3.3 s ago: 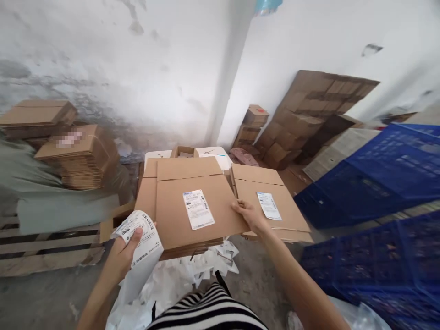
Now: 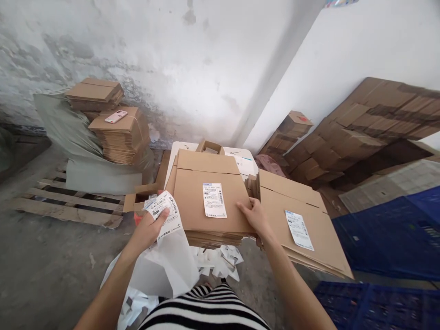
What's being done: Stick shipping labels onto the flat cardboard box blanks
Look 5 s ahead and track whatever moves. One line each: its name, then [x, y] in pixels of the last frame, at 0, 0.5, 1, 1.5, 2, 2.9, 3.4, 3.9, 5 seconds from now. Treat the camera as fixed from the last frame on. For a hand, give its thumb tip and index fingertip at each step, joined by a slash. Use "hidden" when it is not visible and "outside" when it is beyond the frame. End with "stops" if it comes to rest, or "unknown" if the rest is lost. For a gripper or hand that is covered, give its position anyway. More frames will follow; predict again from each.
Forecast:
strip of shipping labels: [165, 216] [180, 199] [171, 219] [166, 211] [162, 205] [160, 227] [166, 223] [168, 223] [163, 223]
flat cardboard box blank: [210, 192] [300, 221] [300, 221] [300, 221] hidden hidden hidden hidden hidden
flat cardboard box blank: hidden [207, 190] [207, 190] [207, 190] [308, 210] [314, 212] [309, 216] [302, 203] [307, 210]
white shipping label: [214, 200] [305, 234] [305, 234] [305, 234] hidden hidden hidden hidden hidden
white shipping label: hidden [187, 202] [176, 225] [201, 197] [310, 221] [308, 220] [306, 220] [304, 209] [307, 216]
white shipping label: hidden hidden hidden hidden hidden hidden hidden [169, 228] [203, 203]
left hand: [169, 208]/[170, 203] [194, 211]/[195, 200] [168, 200]/[182, 200] unknown
right hand: [241, 198]/[244, 194] [293, 201]/[293, 196] [195, 220]/[189, 223] [208, 198]/[216, 184] [349, 215]/[353, 214] [286, 191]/[295, 173] [309, 225]/[322, 225] [319, 223]/[343, 236] [195, 192]/[204, 185]

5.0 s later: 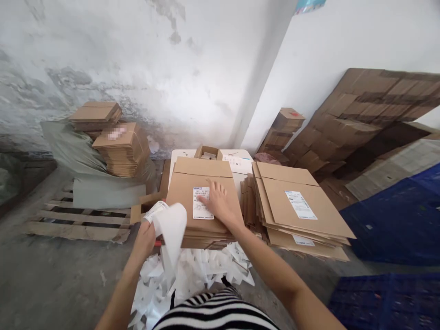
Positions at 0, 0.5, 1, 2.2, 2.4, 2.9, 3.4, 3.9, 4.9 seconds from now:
strip of shipping labels: [166, 223] [178, 213] [191, 202] [163, 218] [166, 219] [165, 215] [182, 213] [168, 217] [167, 213]
flat cardboard box blank: [203, 194] [225, 194] [302, 200] [302, 200] [302, 200] [302, 200] hidden hidden hidden
flat cardboard box blank: hidden [202, 191] [202, 191] [202, 191] [205, 193] [213, 187] [294, 199] [294, 199] hidden
flat cardboard box blank: hidden hidden hidden hidden hidden hidden [204, 192] [204, 192] [304, 196]
white shipping label: [203, 203] [228, 205] [303, 209] [303, 209] [303, 209] [303, 209] hidden hidden hidden
white shipping label: hidden hidden [204, 206] [197, 197] [200, 197] [209, 192] [291, 204] [291, 204] hidden
white shipping label: hidden hidden hidden hidden hidden [165, 207] [183, 209] [173, 216] [307, 205]
right hand: [194, 193]/[202, 185] [270, 205]/[265, 207] [239, 201]/[236, 181] [206, 205]/[216, 191] [234, 201]/[238, 204] [251, 201]/[250, 200] unknown

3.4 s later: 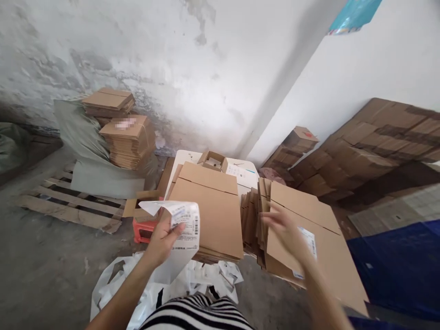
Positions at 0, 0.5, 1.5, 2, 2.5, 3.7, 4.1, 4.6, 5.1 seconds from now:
strip of shipping labels: [180, 225] [164, 227] [164, 221] [176, 224] [147, 218] [179, 223] [168, 230] [166, 235] [165, 240]
flat cardboard box blank: [208, 206] [208, 206] [314, 227] [312, 237] [312, 237] hidden hidden hidden hidden
flat cardboard box blank: hidden hidden hidden hidden hidden [203, 216] [203, 216] [203, 216] [237, 214]
white shipping label: [184, 225] [171, 232] [316, 238] [310, 246] [310, 246] hidden hidden hidden hidden
white shipping label: hidden hidden hidden [178, 230] [196, 211] [304, 242] stops
white shipping label: hidden hidden hidden hidden hidden [182, 226] [172, 239] [205, 231] [235, 231]
left hand: [186, 224]/[186, 213] [157, 214]/[167, 212] [171, 217]/[172, 210] [180, 224]/[190, 222] [146, 217]/[150, 215] [189, 230]/[190, 217] [173, 223]/[185, 225] unknown

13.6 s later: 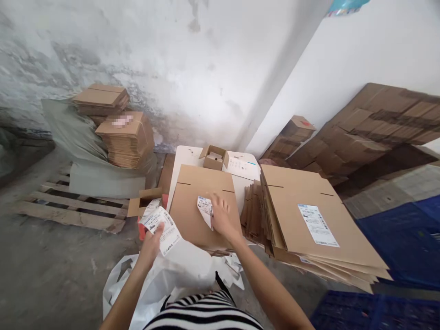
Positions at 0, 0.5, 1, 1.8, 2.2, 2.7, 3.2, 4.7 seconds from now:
strip of shipping labels: [161, 226] [164, 226] [165, 226] [167, 227] [168, 228] [169, 220] [170, 226] [181, 220]
flat cardboard box blank: [204, 204] [204, 204] [204, 204] [204, 204] [209, 203] [321, 214] [321, 214] hidden
white shipping label: [205, 210] [208, 207] [208, 204] [206, 212] [207, 212] [324, 221] [324, 221] hidden
white shipping label: hidden hidden hidden hidden hidden [170, 222] [174, 229] [332, 217]
left hand: [161, 219]/[161, 217] [166, 218]/[165, 217] [169, 221]/[169, 225] [172, 222]/[171, 225] [173, 221]/[172, 223] [177, 222]/[174, 208] [173, 224]/[185, 224] [195, 224]/[185, 213]
right hand: [207, 208]/[206, 198] [206, 225]/[210, 216] [213, 216]/[213, 219] [188, 246]/[192, 216] [234, 216]/[242, 211] unknown

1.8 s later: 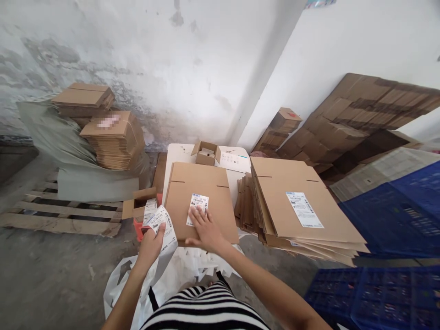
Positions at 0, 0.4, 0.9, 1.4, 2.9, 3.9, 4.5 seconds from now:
strip of shipping labels: [161, 229] [162, 229] [161, 222] [164, 227] [174, 221] [157, 217] [160, 214]
flat cardboard box blank: [199, 200] [201, 201] [304, 203] [304, 203] hidden hidden hidden
flat cardboard box blank: hidden hidden hidden hidden [198, 203] [198, 203] [305, 185]
white shipping label: [198, 210] [199, 210] [307, 209] [307, 209] hidden hidden hidden
white shipping label: hidden hidden [164, 223] [168, 230] [317, 205] [317, 205] hidden
white shipping label: hidden hidden hidden hidden [194, 217] [196, 209] [310, 198]
left hand: [165, 223]/[165, 227] [167, 222]/[167, 224] [170, 223]/[166, 210] [166, 226]/[178, 224] [187, 223]/[178, 213] [163, 219]/[164, 222] [163, 210]/[162, 211]
right hand: [183, 245]/[186, 216] [227, 212]/[235, 206] unknown

